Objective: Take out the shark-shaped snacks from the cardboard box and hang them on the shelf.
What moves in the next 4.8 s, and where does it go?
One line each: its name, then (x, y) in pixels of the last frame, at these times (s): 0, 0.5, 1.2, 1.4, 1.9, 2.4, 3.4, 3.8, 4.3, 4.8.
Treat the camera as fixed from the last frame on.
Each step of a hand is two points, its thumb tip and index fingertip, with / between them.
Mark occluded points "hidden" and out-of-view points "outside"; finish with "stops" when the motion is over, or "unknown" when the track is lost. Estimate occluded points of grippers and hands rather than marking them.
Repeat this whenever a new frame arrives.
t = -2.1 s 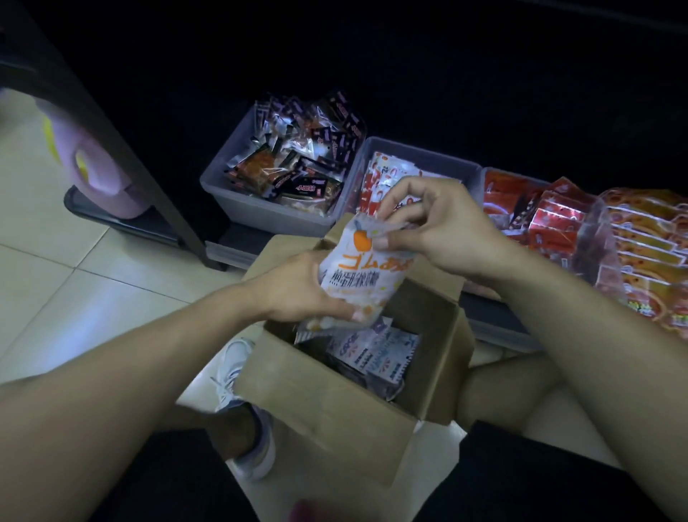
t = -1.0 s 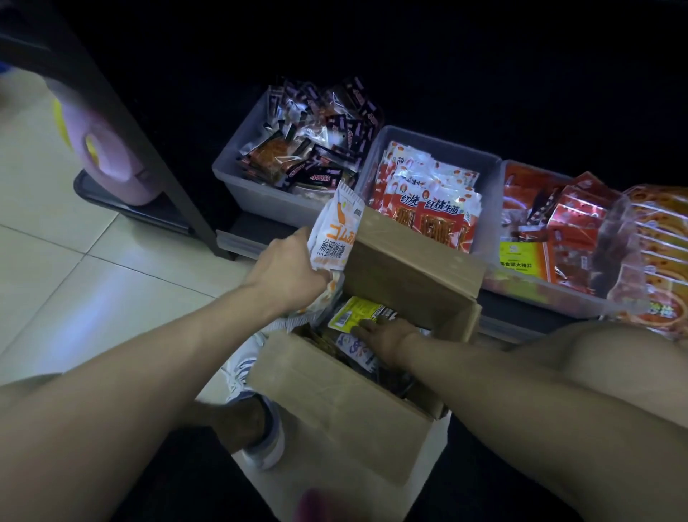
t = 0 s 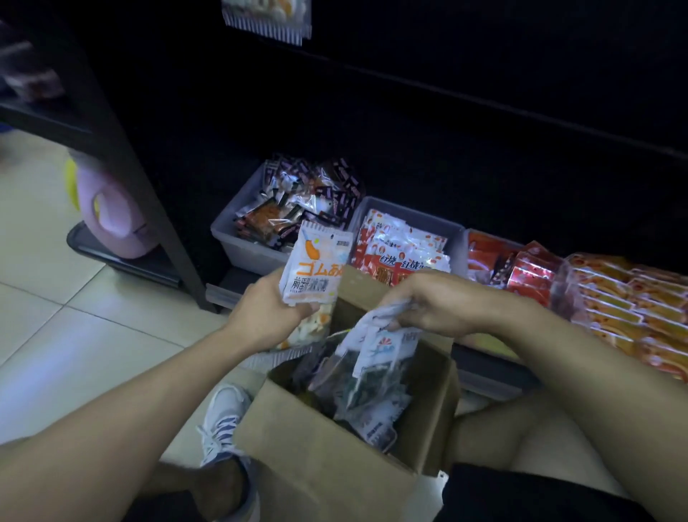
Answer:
orange fried-egg gummy bag: (308, 285) (325, 277) (295, 225) (281, 210) (274, 223) (256, 223) (269, 122) (243, 105) (237, 119) (258, 123)
blue shark gummy bag: (378, 366) (383, 338) (381, 245) (378, 233) (410, 200) (364, 242) outside outside outside outside
purple bear gummy bag: hidden (353, 262) (311, 208) (311, 211) (329, 232) (313, 236) (337, 145) (321, 120) (310, 130) (322, 132)
left hand: (315, 306)/(315, 283) (363, 298)/(367, 293) (354, 248)/(350, 232) (341, 225)/(337, 218) (327, 244)/(305, 227) (313, 241)/(302, 226) (325, 144)/(313, 122) (313, 106)/(292, 95) (302, 132)/(282, 115) (316, 132)/(298, 120)
right hand: (386, 323)/(371, 321) (382, 273)/(379, 248) (382, 239)/(390, 208) (384, 230)/(386, 204) (405, 195)/(405, 175) (354, 205)/(347, 185) outside outside outside outside

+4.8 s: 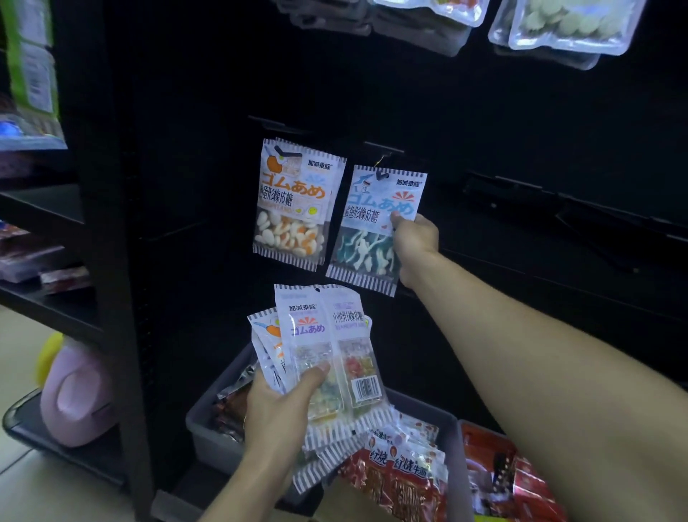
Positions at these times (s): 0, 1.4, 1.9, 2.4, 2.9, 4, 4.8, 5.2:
orange fried-egg gummy bag: (273, 350) (286, 425) (290, 438) (302, 425) (343, 422) (375, 411) (357, 444) (358, 436)
blue shark gummy bag: (376, 229) (409, 238) stops
purple bear gummy bag: (331, 361) (389, 366) (335, 386) (392, 375) (432, 358) (462, 257) (463, 245) (463, 245)
silver jelly bean pouch with yellow label: hidden (315, 376) (321, 376) (326, 377) (365, 368) (408, 357) (399, 398) (418, 386)
left hand: (326, 362)/(310, 347) (290, 381)/(283, 368) (301, 398)/(303, 383) (303, 382)/(296, 370) (349, 385)/(341, 366) (377, 358)/(352, 343) (357, 401)/(354, 387) (367, 439)/(348, 401)
right hand: (394, 215)/(387, 220) (391, 383)/(403, 377) (332, 417)/(367, 355) (404, 374)/(400, 371) (448, 362)/(443, 355) (471, 252)/(468, 257) (402, 401)/(394, 392) (418, 387)/(428, 378)

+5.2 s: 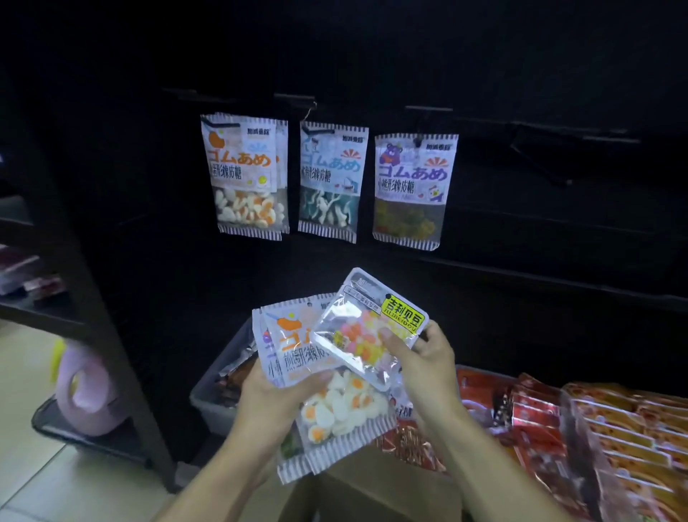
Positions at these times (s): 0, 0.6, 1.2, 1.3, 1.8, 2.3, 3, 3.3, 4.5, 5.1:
orange fried-egg gummy bag: (326, 382) (274, 183) outside outside outside (219, 132) (359, 353) (287, 312) (238, 178) (242, 177)
silver jelly bean pouch with yellow label: (370, 327) (345, 132) outside outside outside outside outside outside outside hidden
purple bear gummy bag: (267, 350) (192, 149) outside outside outside (144, 145) (285, 372) (234, 359) (212, 359) (259, 366)
left hand: (331, 383)/(315, 353) (300, 189)/(270, 156) outside outside (243, 30)/(221, 16) (263, 160)/(243, 135) (295, 368)/(290, 350) (247, 365)/(246, 351) (221, 342)/(209, 342) (225, 333)/(255, 342)
right hand: (380, 331)/(391, 322) (363, 100)/(385, 96) outside outside outside outside (370, 335)/(384, 324) (309, 295)/(313, 291) (265, 178)/(264, 182) (286, 366)/(293, 378)

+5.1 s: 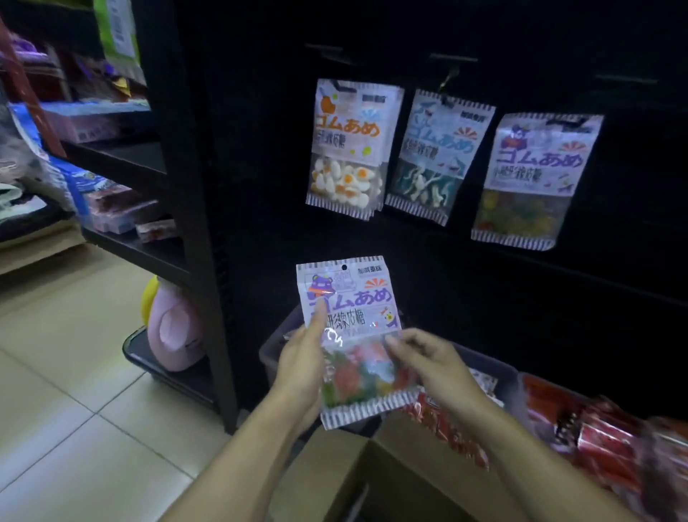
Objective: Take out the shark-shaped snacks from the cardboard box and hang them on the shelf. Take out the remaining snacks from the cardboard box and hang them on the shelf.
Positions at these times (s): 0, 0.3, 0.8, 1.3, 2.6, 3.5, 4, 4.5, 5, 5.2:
purple bear gummy bag: (355, 339) (412, 310) (552, 203) (540, 199) hidden hidden (544, 183) stops
bunch of blue shark gummy bags: hidden hidden hidden hidden outside outside (415, 472) (354, 407) (367, 450) (365, 434)
left hand: (327, 301)/(351, 315) (412, 315)/(389, 314) (515, 258)/(496, 195) (513, 248)/(469, 198) outside/(376, 519) outside/(377, 470) (406, 512)/(396, 418) (349, 431)/(341, 398) (354, 465)/(346, 438) (355, 455)/(344, 421)
right hand: (385, 344)/(383, 358) (430, 331)/(430, 334) (584, 227)/(606, 216) (564, 218)/(582, 211) outside outside/(417, 517) (428, 441)/(426, 448) outside outside outside

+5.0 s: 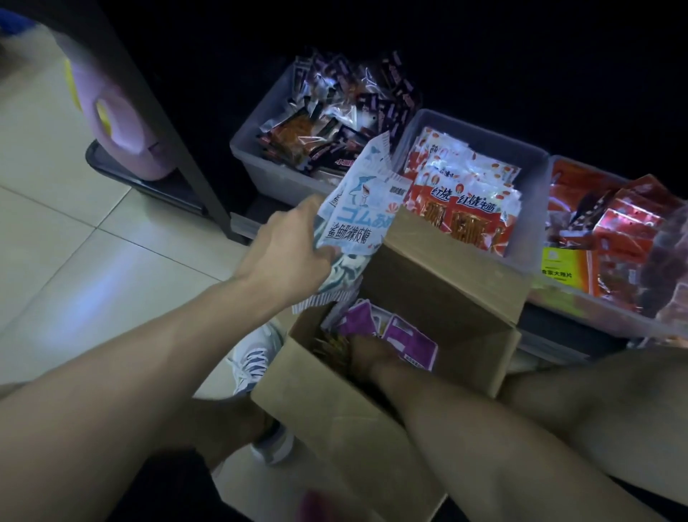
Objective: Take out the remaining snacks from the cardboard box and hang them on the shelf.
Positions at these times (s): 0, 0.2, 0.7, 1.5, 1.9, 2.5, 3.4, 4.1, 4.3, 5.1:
bunch of blue shark gummy bags: (353, 228) (350, 213) (315, 174) (312, 129) (321, 109) (356, 124) (385, 132) (363, 83) (368, 93) (374, 90)
silver jelly bean pouch with yellow label: hidden hidden (408, 271) (424, 99) (439, 107) (484, 99) (508, 176) (525, 123) (529, 121) (493, 145)
silver jelly bean pouch with yellow label: hidden hidden hidden hidden hidden hidden (447, 212) (449, 174) (441, 188) (455, 208)
bunch of silver candy pouches: hidden hidden (479, 312) (429, 236) (425, 248) (445, 253) (405, 263) (408, 218) (419, 238) (412, 251)
left hand: (337, 243)/(327, 218) (338, 234)/(325, 201) (312, 200)/(304, 167) (343, 159)/(364, 154) (391, 140)/(373, 121) (444, 195)/(414, 151) (408, 175)/(403, 144) (405, 99)/(374, 100) (452, 177)/(415, 116) (448, 119)/(406, 104)
right hand: (339, 361)/(346, 350) (344, 353)/(354, 343) (436, 259)/(456, 256) (444, 153)/(473, 114) (444, 162)/(508, 88) (474, 146)/(522, 112) (490, 238)/(483, 185) (474, 129)/(473, 173) (463, 139)/(472, 165) (470, 168)/(448, 179)

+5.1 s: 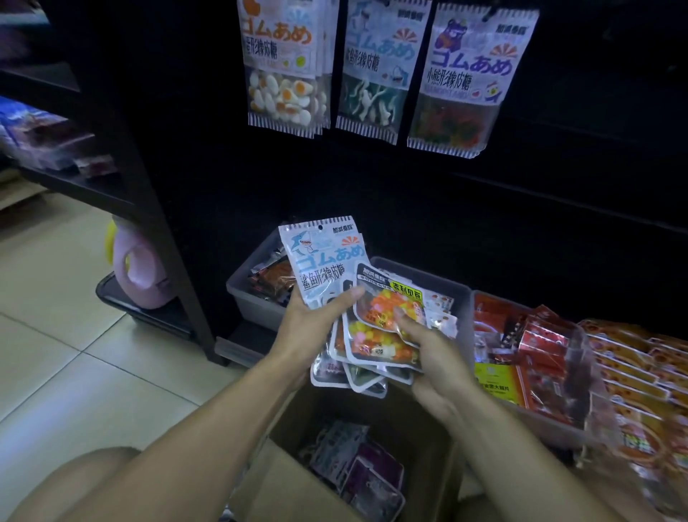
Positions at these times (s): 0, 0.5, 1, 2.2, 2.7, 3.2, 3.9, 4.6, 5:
bunch of blue shark gummy bags: (326, 271) (323, 260) (321, 207) outside outside (263, 21) (227, 92) (228, 84) (213, 63)
silver jelly bean pouch with yellow label: (390, 305) (416, 282) (418, 213) outside outside outside outside stops
silver jelly bean pouch with yellow label: (378, 339) (381, 319) (384, 277) outside (395, 24) (372, 68) (338, 152) (392, 107) (405, 15)
bunch of silver candy pouches: (353, 369) (363, 355) (362, 313) (406, 52) (379, 106) (364, 137) (337, 228) (352, 211) (342, 183)
left hand: (364, 291)/(347, 275) (355, 292)/(342, 276) (355, 241)/(342, 219) outside unknown
right hand: (386, 314)/(379, 318) (420, 278)/(435, 283) (430, 227)/(424, 224) outside unknown

